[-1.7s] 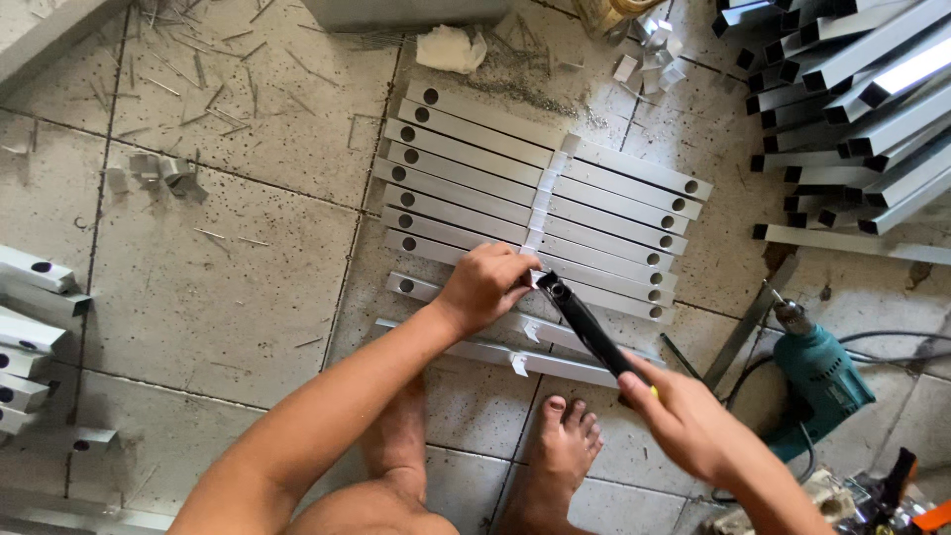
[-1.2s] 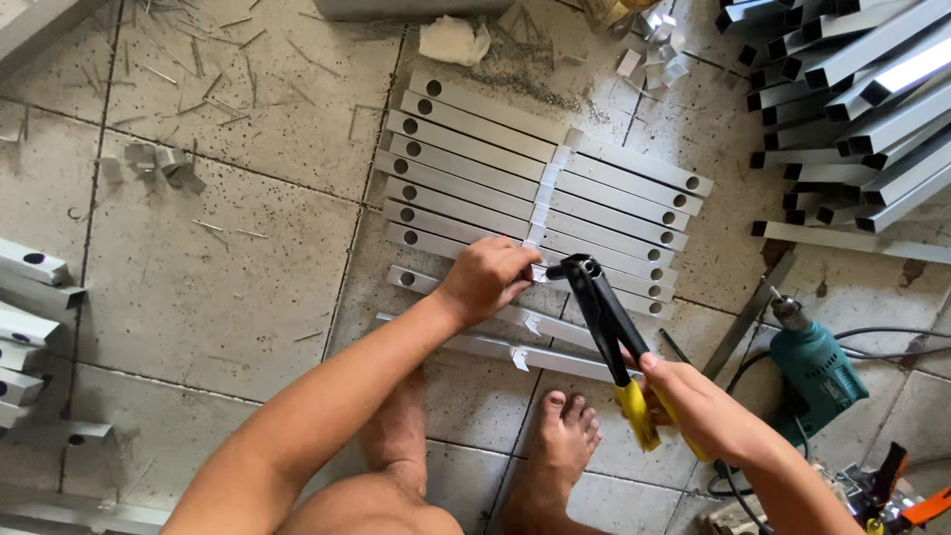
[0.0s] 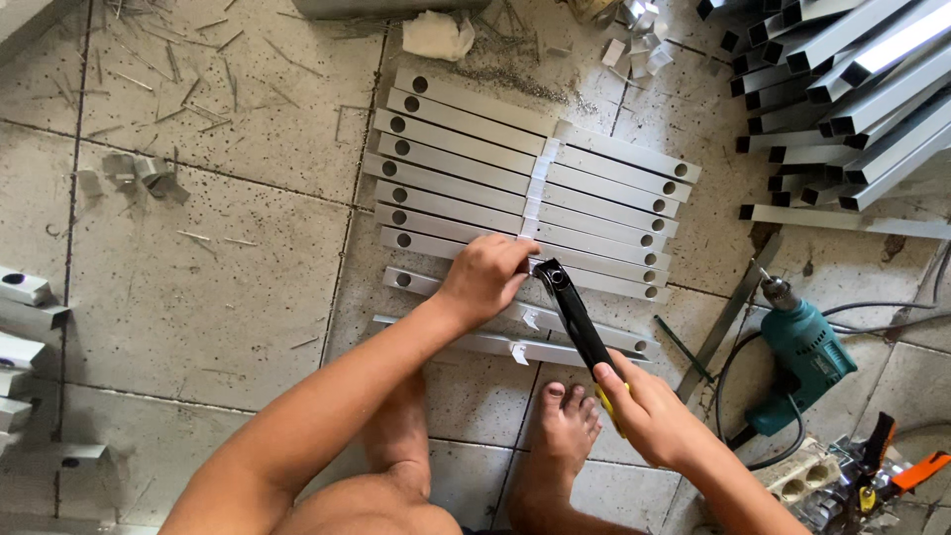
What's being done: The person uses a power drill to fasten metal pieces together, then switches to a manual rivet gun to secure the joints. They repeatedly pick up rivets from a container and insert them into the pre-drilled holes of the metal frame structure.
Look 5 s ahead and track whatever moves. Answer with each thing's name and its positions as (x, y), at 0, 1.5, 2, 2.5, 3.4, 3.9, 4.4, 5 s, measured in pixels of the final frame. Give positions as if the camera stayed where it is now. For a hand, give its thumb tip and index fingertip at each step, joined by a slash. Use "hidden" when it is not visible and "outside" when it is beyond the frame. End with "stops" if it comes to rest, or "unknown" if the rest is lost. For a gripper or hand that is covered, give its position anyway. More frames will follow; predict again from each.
black and yellow rivet gun: (582, 330) (581, 324) (583, 338) (590, 335) (592, 306) (422, 341) (436, 350) (553, 388)
aluminium tube with end holes: (520, 267) (521, 254) (520, 263) (522, 257) (549, 301) stops
small metal angle bracket: (532, 266) (534, 265) (534, 274) (529, 265) (540, 306) (546, 330) stops
left hand: (521, 276)/(537, 251) (551, 264)/(575, 294) (547, 266)/(575, 298) (551, 261)/(575, 292) (590, 333)/(564, 258) (442, 370)/(399, 304) (456, 381)/(428, 326) (534, 409)/(533, 376)
right hand: (598, 367)/(594, 387) (584, 387)/(595, 390) (585, 399)/(593, 387) (619, 418)/(614, 359) (665, 445)/(716, 444) outside outside (582, 321)/(587, 331)

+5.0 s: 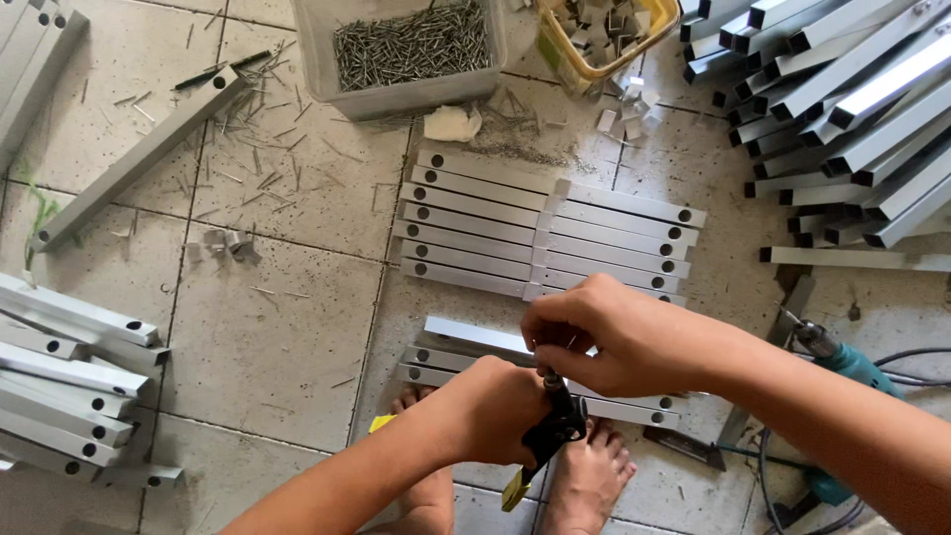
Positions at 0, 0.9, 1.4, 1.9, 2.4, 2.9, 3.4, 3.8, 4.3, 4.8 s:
black and yellow rivet gun: (553, 428) (597, 307) (638, 358) (622, 360) (612, 354) (606, 347) (594, 354) (598, 361) (589, 363) (592, 353)
left hand: (533, 448)/(534, 416) (570, 284)/(576, 278) (530, 305)/(526, 292) (546, 304)/(540, 306) (542, 295)/(543, 296) (542, 299)/(543, 284) (586, 318)/(593, 325) (563, 290)/(587, 322) (556, 295)/(585, 321) (556, 286)/(586, 318)
right hand: (539, 353)/(544, 362) (593, 426)/(581, 349) (638, 435)/(644, 429) (644, 422)/(645, 439) (643, 398)/(638, 428) (631, 391)/(654, 412) (605, 418)/(612, 421) (628, 450)/(622, 442) (604, 432)/(608, 415) (597, 414)/(615, 413)

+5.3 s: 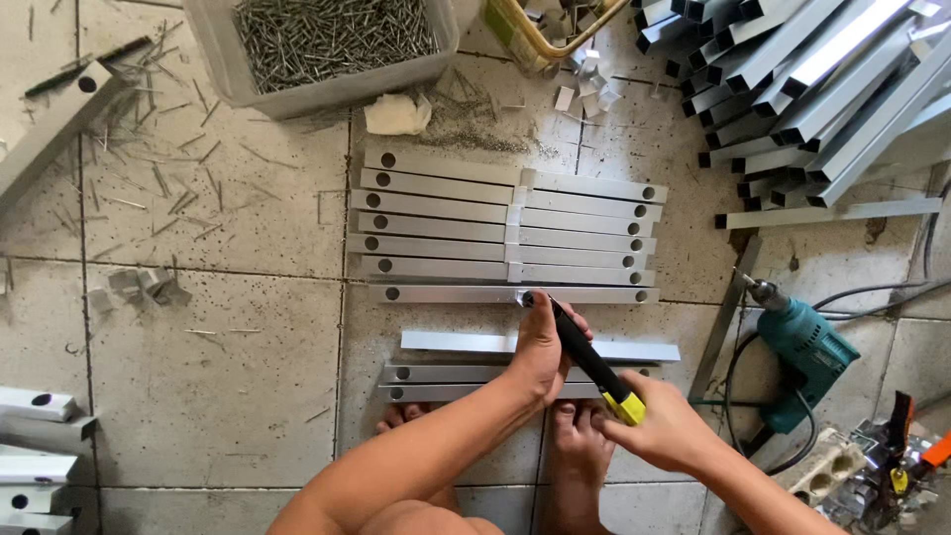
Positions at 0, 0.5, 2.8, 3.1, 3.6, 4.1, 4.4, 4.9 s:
black and yellow rivet gun: (584, 352) (591, 344) (448, 452) (508, 418) (549, 369) (586, 325) (649, 280) (620, 330)
aluminium tube with end holes: (513, 294) (539, 329) stops
small metal angle bracket: (522, 297) hidden (548, 334) stops
left hand: (535, 296)/(568, 317) (614, 352)/(597, 332) (452, 460)/(438, 432) (506, 424)/(483, 418) (540, 384)/(536, 362) (643, 313)/(612, 307) (541, 289)/(523, 274) (521, 276)/(515, 280)
right hand: (598, 423)/(606, 404) (623, 426)/(618, 399) (378, 43)/(382, 74) (489, 422)/(453, 403) (620, 417)/(547, 311) (581, 461)/(523, 379) (641, 356)/(632, 344) (626, 394)/(631, 389)

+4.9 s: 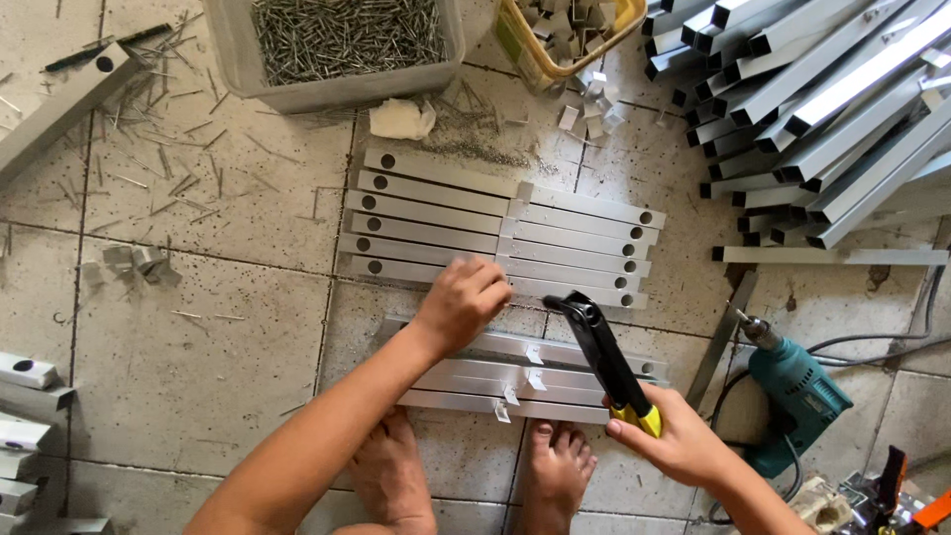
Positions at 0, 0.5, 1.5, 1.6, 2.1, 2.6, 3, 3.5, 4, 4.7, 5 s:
black and yellow rivet gun: (606, 357) (588, 342) (570, 333) (570, 332) (568, 348) (559, 343) (566, 346) (575, 352) (572, 338) (420, 395) (374, 421)
aluminium tube with end holes: (499, 284) (502, 282) (500, 284) (501, 284) (495, 281) (494, 281) (495, 283) (496, 286) (528, 341) stops
left hand: (511, 292)/(504, 295) (507, 290)/(507, 292) (499, 301)/(497, 289) (505, 322)/(486, 310) (532, 284)/(556, 309) (528, 286)/(553, 312) (517, 288)/(549, 310) (508, 287)/(554, 312) (543, 294)/(565, 312) (428, 415)/(380, 322) (396, 446)/(377, 402)
right hand: (606, 423)/(611, 419) (595, 388)/(592, 398) (568, 384)/(585, 374) (571, 383)/(585, 387) (598, 421)/(599, 399) (577, 402)/(584, 399) (573, 412)/(585, 385) (614, 425)/(614, 368) (583, 393)/(596, 386) (382, 48)/(371, 49) (361, 49)/(367, 53)

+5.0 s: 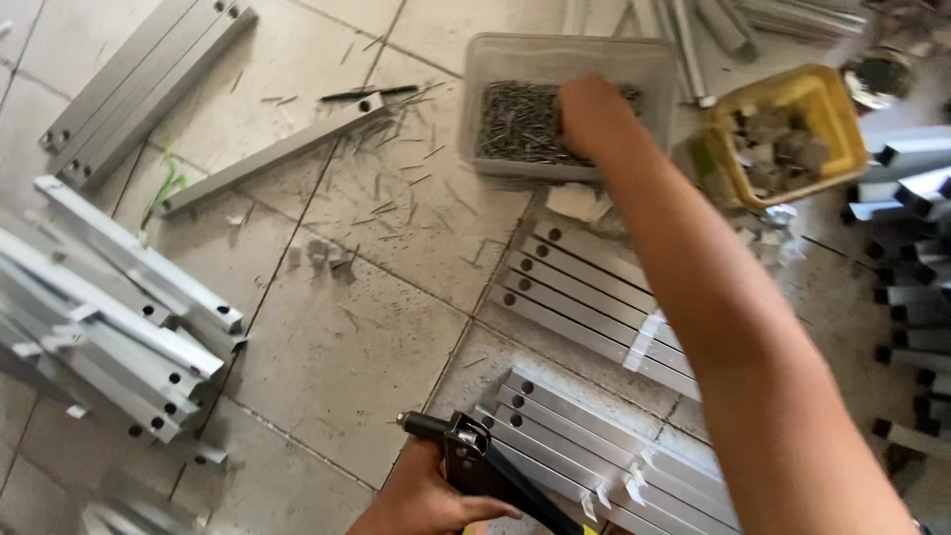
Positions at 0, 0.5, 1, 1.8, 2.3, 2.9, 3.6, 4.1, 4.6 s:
black and yellow rivet gun: (498, 479) (553, 507) outside (774, 464) (754, 497) (726, 489) (708, 495) (695, 486) (688, 472)
aluminium tube with end holes: (630, 360) (630, 360) (630, 360) (630, 360) (632, 363) (632, 384) (631, 400) (628, 398) (623, 396)
small metal angle bracket: (632, 360) (632, 360) (632, 360) (633, 360) (633, 360) (628, 379) (623, 404) (626, 396) (617, 390)
left hand: (516, 514)/(501, 459) outside/(541, 473) outside/(645, 526) (816, 494)/(788, 456) (632, 369)/(637, 363) (633, 384)/(632, 378) (620, 399)/(621, 403) (620, 398)/(619, 397) (614, 399)/(607, 393)
right hand: (565, 138)/(569, 142) (588, 151)/(587, 149) outside/(705, 534) outside/(713, 482) outside/(730, 517) outside/(705, 527) outside (726, 534)/outside (720, 524)/(709, 531)

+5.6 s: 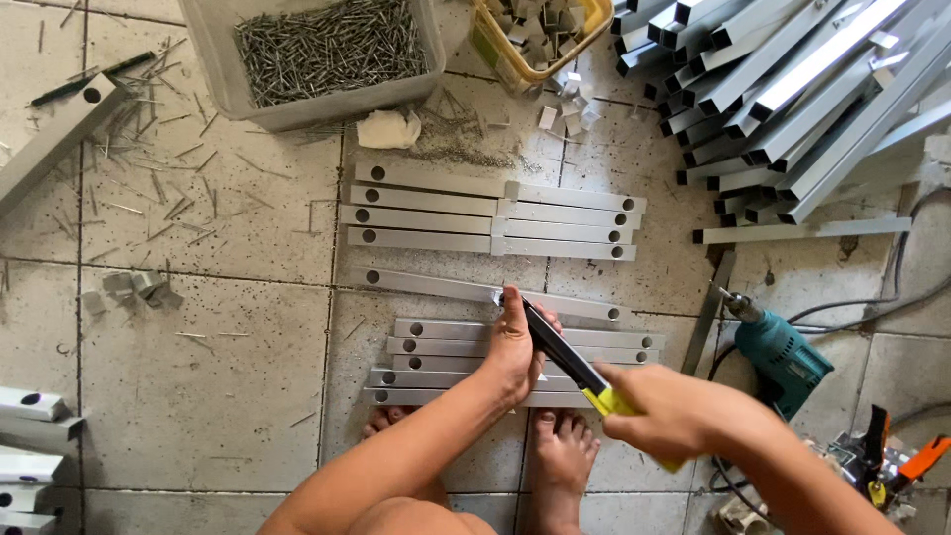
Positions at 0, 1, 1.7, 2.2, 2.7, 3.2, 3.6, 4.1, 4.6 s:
black and yellow rivet gun: (562, 352) (552, 344) (558, 340) (545, 352) (414, 419) (410, 437) (500, 410) (555, 415) (532, 411)
aluminium tube with end holes: (490, 294) (488, 290) (511, 321) stops
left hand: (508, 291)/(537, 310) (502, 288)/(534, 310) (511, 290)/(545, 307) (554, 366)/(524, 329) (439, 448)/(415, 403) (434, 460)/(403, 416) (500, 431)/(480, 407) (537, 432)/(532, 415) (539, 435)/(512, 407)
right hand: (605, 422)/(586, 360) (577, 394)/(577, 394) (576, 389)/(574, 389) (626, 459)/(660, 438) (367, 55)/(366, 50) (364, 45)/(366, 46) (460, 382)/(463, 378) (572, 386)/(567, 394) (525, 397)/(513, 402)

